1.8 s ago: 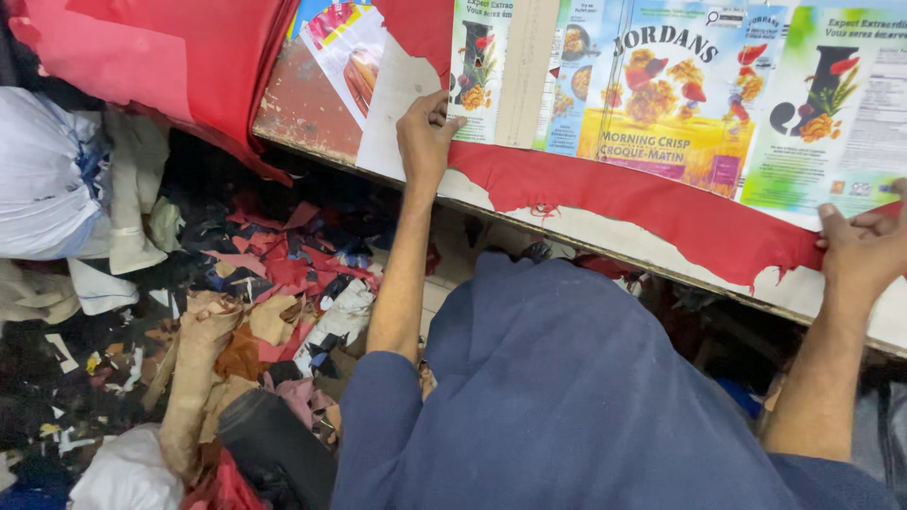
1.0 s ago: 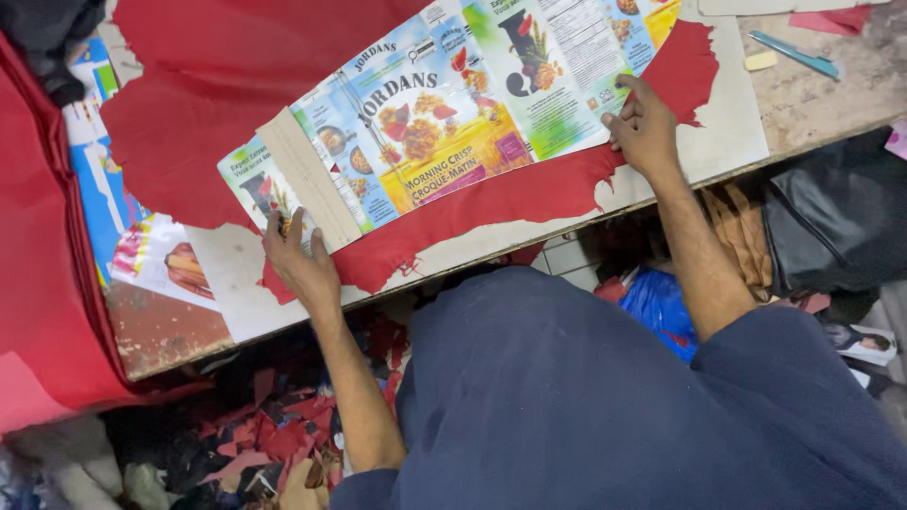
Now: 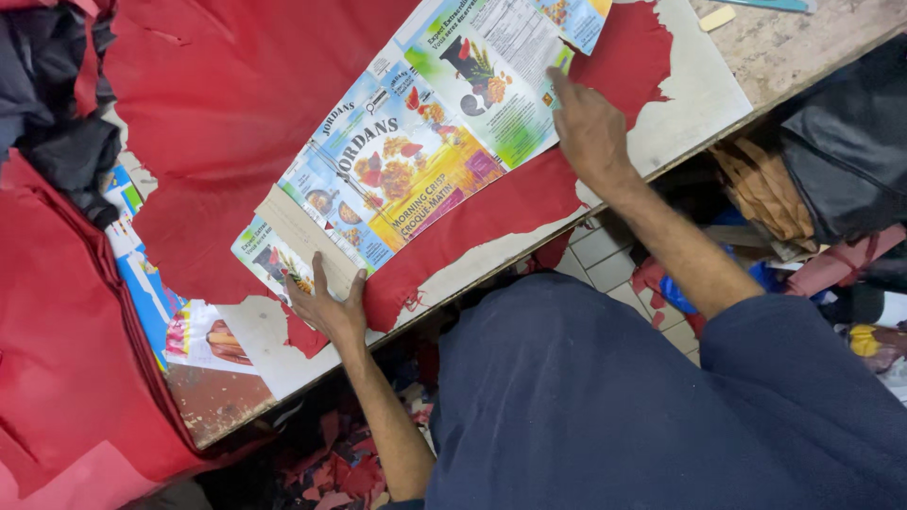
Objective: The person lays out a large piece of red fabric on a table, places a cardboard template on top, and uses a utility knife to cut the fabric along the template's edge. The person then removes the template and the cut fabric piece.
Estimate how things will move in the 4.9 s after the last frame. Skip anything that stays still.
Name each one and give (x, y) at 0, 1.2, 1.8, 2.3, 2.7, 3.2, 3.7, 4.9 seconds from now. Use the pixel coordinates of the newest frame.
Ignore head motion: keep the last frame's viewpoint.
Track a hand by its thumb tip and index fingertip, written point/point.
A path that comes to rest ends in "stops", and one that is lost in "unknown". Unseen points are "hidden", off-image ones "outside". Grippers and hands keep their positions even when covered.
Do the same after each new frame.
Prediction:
cereal-box cardboard template: (442, 120) (437, 131) (440, 119) (429, 117) (428, 116) (423, 116) (402, 135) (406, 137)
left hand: (366, 275)/(317, 256) (365, 273)/(316, 258) (365, 265)/(323, 255) (359, 259)/(307, 264) (346, 265)/(292, 277) (334, 274)/(269, 283) (355, 281)/(316, 261) (285, 277)/(275, 283)
right hand: (558, 114)/(555, 71) (562, 115)/(566, 78) (569, 110)/(569, 79) (559, 94)/(557, 58) (562, 95)/(558, 62) (407, 208)/(380, 201) (380, 272)/(345, 239) (365, 287)/(320, 253)

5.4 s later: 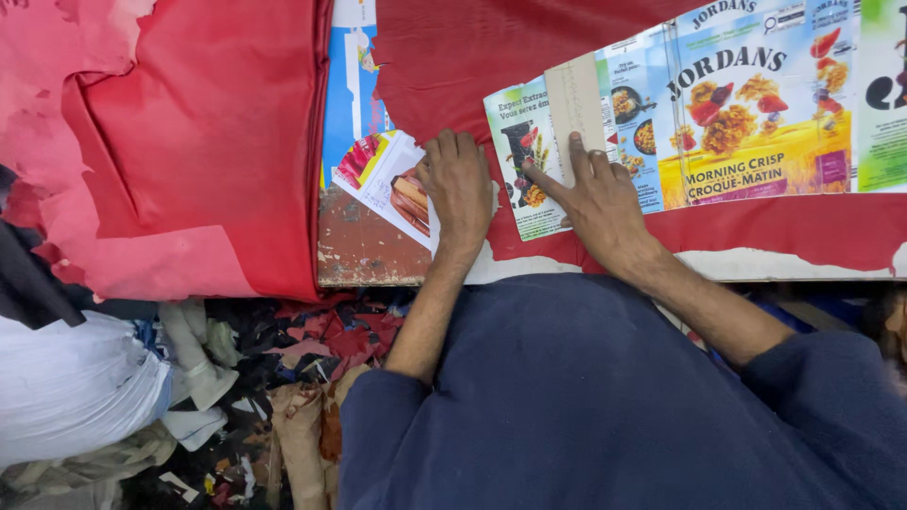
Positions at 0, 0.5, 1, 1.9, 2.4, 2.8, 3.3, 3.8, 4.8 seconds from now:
cereal-box cardboard template: (808, 96) (814, 106) (781, 85) (755, 65) (724, 74) (730, 97) (731, 92) (728, 95) (758, 85)
left hand: (480, 150)/(470, 148) (527, 198)/(538, 150) (537, 213)/(557, 152) (886, 104)/outside (874, 134)/outside (873, 167)/outside (871, 174)/outside (871, 168)/outside (613, 126)/(620, 106)
right hand: (567, 205)/(527, 161) (544, 183)/(545, 149) (730, 168)/(761, 123) outside outside outside outside (864, 298)/(878, 260) outside

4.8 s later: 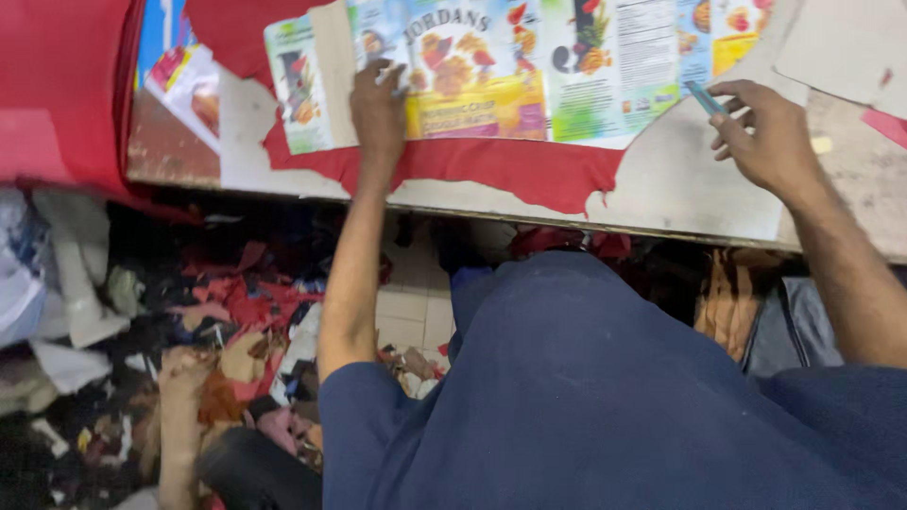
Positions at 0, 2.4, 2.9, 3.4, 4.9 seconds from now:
cereal-box cardboard template: (524, 68) hidden hidden (514, 69) (510, 57)
teal utility knife: (711, 105) (546, 142) (668, 162) (523, 221) (277, 115)
long red leather offcut strip: (482, 167) (482, 167) (482, 167) (317, 208) (335, 194)
right hand: (715, 118)/(713, 89) (562, 138)/(540, 132) (718, 152)/(680, 146) (545, 221)/(531, 201) (328, 117)/(326, 94)

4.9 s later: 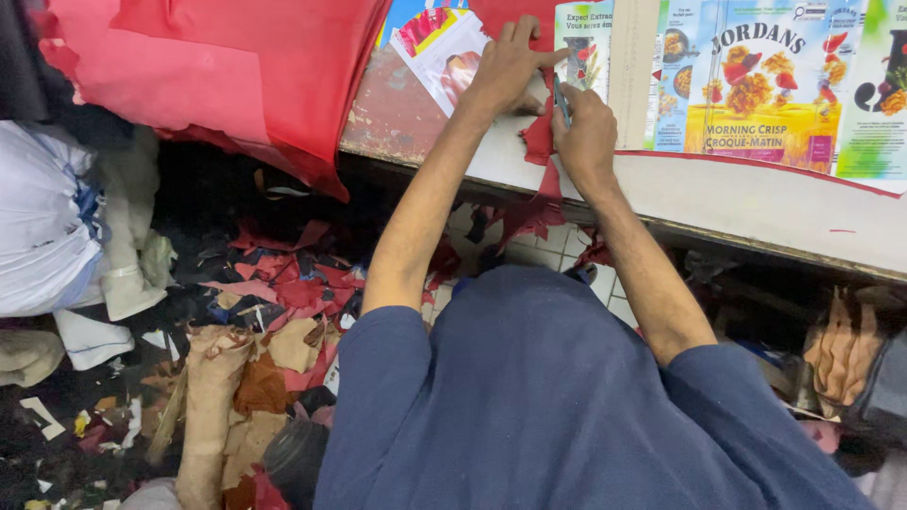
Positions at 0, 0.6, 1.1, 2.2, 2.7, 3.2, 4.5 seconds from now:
cereal-box cardboard template: (811, 82) (811, 85) (817, 91) (867, 76) (849, 70) (855, 75) (843, 70)
teal utility knife: (563, 105) (560, 166) (615, 221) outside stops
long red leather offcut strip: (539, 191) (542, 161) hidden hidden hidden hidden hidden
left hand: (540, 111)/(574, 45) (536, 119)/(574, 49) (543, 163)/(524, 116) (667, 150)/(618, 81) (662, 162)/(615, 88) (669, 154)/(616, 85) (660, 168)/(644, 132)
right hand: (556, 109)/(564, 85) (553, 165)/(557, 143) (604, 234)/(610, 212) (809, 155)/(875, 105) outside (644, 90)/(646, 30) (572, 87)/(579, 9)

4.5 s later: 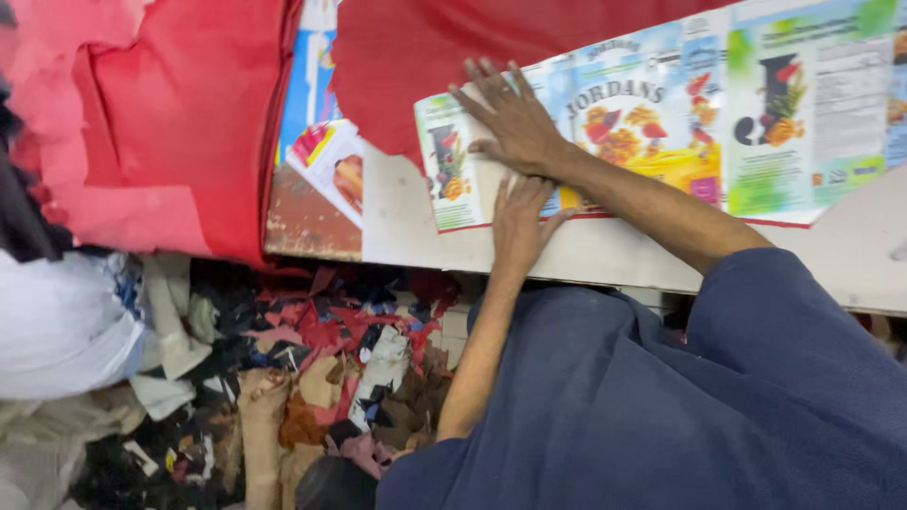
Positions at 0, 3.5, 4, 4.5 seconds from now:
teal utility knife: (900, 251) hidden (596, 147) (638, 176)
large red leather sheet: (482, 31) (613, 107) (624, 105) (646, 37)
left hand: (571, 212)/(551, 178) (423, 175)/(386, 165) (421, 155)/(409, 151) (419, 156)/(405, 155)

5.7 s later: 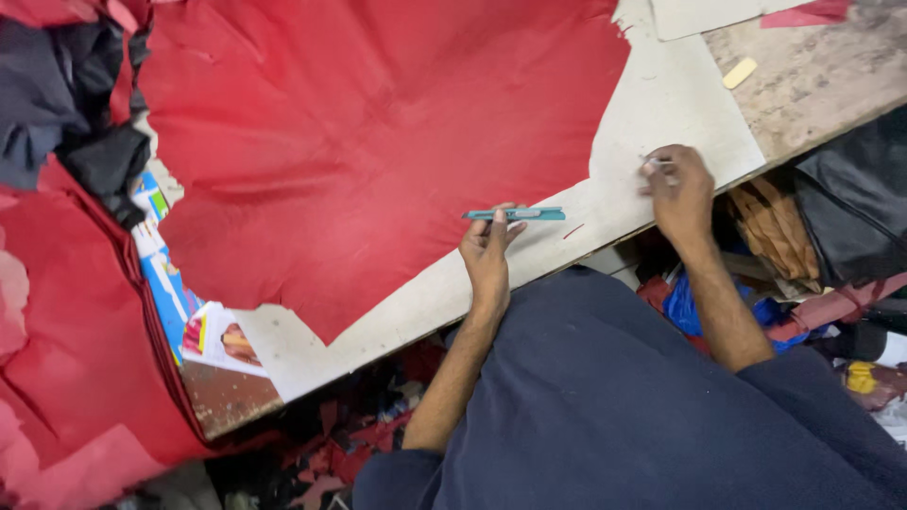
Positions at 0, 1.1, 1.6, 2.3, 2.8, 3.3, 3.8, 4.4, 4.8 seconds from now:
teal utility knife: (516, 214) (460, 262) (560, 154) (596, 153) stops
pale yellow chalk piece: (738, 72) hidden hidden (733, 89) (628, 53) (580, 85) (573, 91) (509, 132) (468, 160)
left hand: (498, 212)/(511, 204) (489, 244)/(485, 224) (333, 337)/(320, 337) (335, 323)/(319, 339) (624, 149)/(570, 125) (643, 135)/(584, 116) (647, 134)/(585, 116) (648, 132)/(585, 115) (652, 134)/(591, 123)
right hand: (647, 170)/(647, 165) (496, 246)/(492, 252) (606, 148)/(600, 145) (760, 93)/(735, 85) (648, 52)/(638, 46) (587, 86)/(579, 79) (581, 94)/(576, 87) (519, 131)/(510, 126) (476, 160)/(470, 154)

